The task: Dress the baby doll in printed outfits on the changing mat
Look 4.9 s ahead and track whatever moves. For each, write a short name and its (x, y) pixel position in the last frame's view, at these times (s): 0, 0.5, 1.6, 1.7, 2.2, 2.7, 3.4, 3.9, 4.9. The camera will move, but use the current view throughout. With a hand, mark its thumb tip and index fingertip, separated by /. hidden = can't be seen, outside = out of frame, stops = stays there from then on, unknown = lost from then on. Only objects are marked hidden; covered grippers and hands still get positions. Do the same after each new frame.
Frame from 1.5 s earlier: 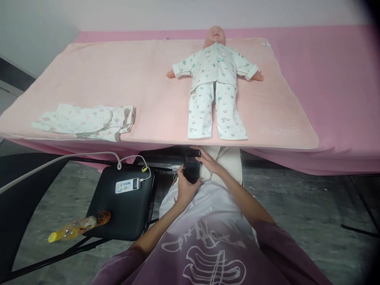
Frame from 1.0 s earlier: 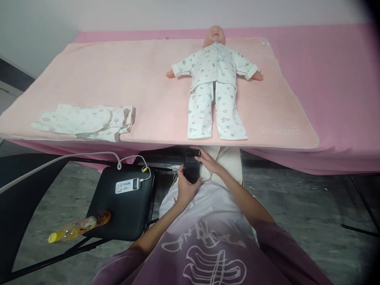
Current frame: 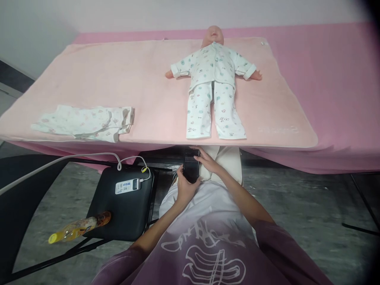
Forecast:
black smartphone: (191, 169) (191, 168) (191, 169) (191, 169) (192, 168) (192, 169) (199, 160) (202, 156) (202, 157)
left hand: (200, 177)/(184, 165) (200, 177)/(184, 165) (200, 177)/(185, 165) (200, 177)/(185, 165) (200, 178)/(185, 165) (200, 178)/(185, 165) (204, 170)/(192, 153) (207, 165)/(195, 148) (208, 168)/(195, 152)
right hand: (194, 156)/(190, 147) (194, 157)/(190, 148) (195, 158)/(190, 147) (195, 158)/(190, 147) (195, 157)/(190, 148) (195, 157)/(190, 147) (208, 147)/(203, 144) (221, 158)/(222, 150) (224, 155)/(221, 152)

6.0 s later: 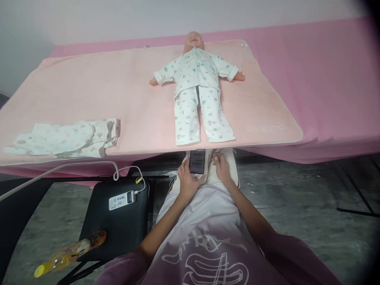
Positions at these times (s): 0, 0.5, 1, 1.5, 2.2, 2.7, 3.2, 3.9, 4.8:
left hand: (205, 174)/(190, 158) (205, 173)/(190, 157) (186, 160)/(187, 156) (200, 57)/(189, 63) (202, 58)/(192, 68) (203, 60)/(195, 69) (203, 59)/(193, 71) (203, 61)/(193, 71) (200, 65)/(192, 70)
right hand: (216, 157)/(214, 154) (216, 157)/(214, 154) (238, 163)/(231, 162) (186, 54)/(200, 55) (194, 67)/(204, 72) (202, 70)/(203, 69) unknown

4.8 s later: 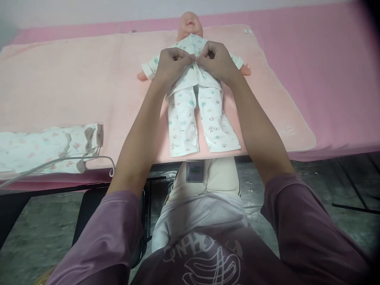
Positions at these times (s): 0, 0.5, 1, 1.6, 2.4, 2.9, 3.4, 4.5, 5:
white baby shirt with teal print: (195, 66) (193, 64) (192, 67) (192, 71) (193, 71) (193, 70) (192, 71) (193, 76) (193, 75)
left hand: (198, 57)/(189, 63) (194, 57)/(187, 65) (189, 55)/(184, 60) (189, 46)/(178, 48) (189, 41)/(179, 45) (192, 41)/(178, 49) (191, 42)/(179, 46) (187, 36)/(177, 40) (187, 35)/(179, 41)
right hand: (192, 62)/(205, 62) (186, 59)/(201, 63) (191, 66)/(200, 50) (190, 49)/(196, 45) (190, 48)/(202, 46) (191, 48)/(203, 47) (190, 48)/(202, 43) (187, 38)/(195, 41) (189, 41)/(194, 41)

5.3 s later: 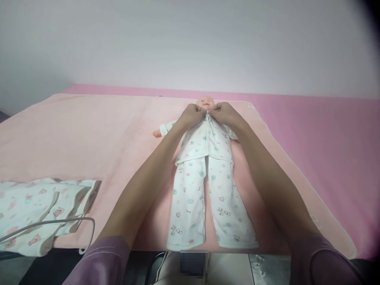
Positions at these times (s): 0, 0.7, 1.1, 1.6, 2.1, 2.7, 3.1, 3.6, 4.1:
white baby pants with teal print: (208, 198) (208, 198) (208, 198) (210, 192) (215, 220) (219, 242) (217, 261) hidden hidden
right hand: (208, 113)/(212, 115) (216, 165)/(217, 156) (262, 145)/(271, 151) (216, 136)/(222, 132) (223, 187)/(234, 175) (231, 245)/(238, 205) (232, 237)/(243, 231) outside unknown

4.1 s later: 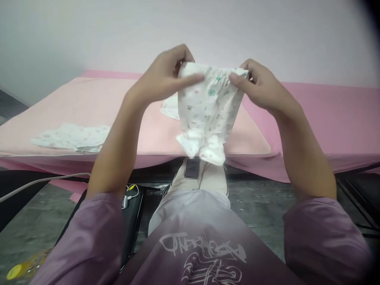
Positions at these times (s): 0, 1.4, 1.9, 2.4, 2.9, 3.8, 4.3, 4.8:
white baby pants with teal print: (208, 109) hidden (142, 68) (110, 113) stops
right hand: (226, 80)/(237, 84) outside (176, 106)/(175, 106) (133, 127)/(136, 121) (208, 163)/(208, 165) (195, 160)/(197, 164) (199, 164)/(196, 162) (195, 167)/(195, 161)

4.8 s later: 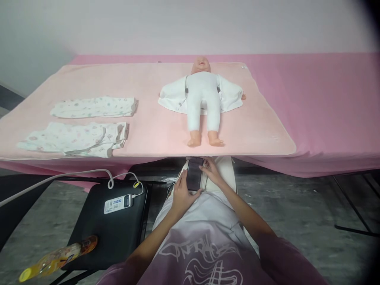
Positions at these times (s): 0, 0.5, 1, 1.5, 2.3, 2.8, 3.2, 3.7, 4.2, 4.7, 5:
right hand: (200, 166)/(200, 159) (200, 168)/(201, 158) (200, 168)/(201, 158) (200, 168)/(200, 158) (200, 168)/(201, 158) (200, 167)/(201, 158) (200, 167)/(201, 158) (200, 167)/(201, 159) (202, 164)/(202, 162) (208, 167)/(208, 160) (224, 175)/(221, 178)

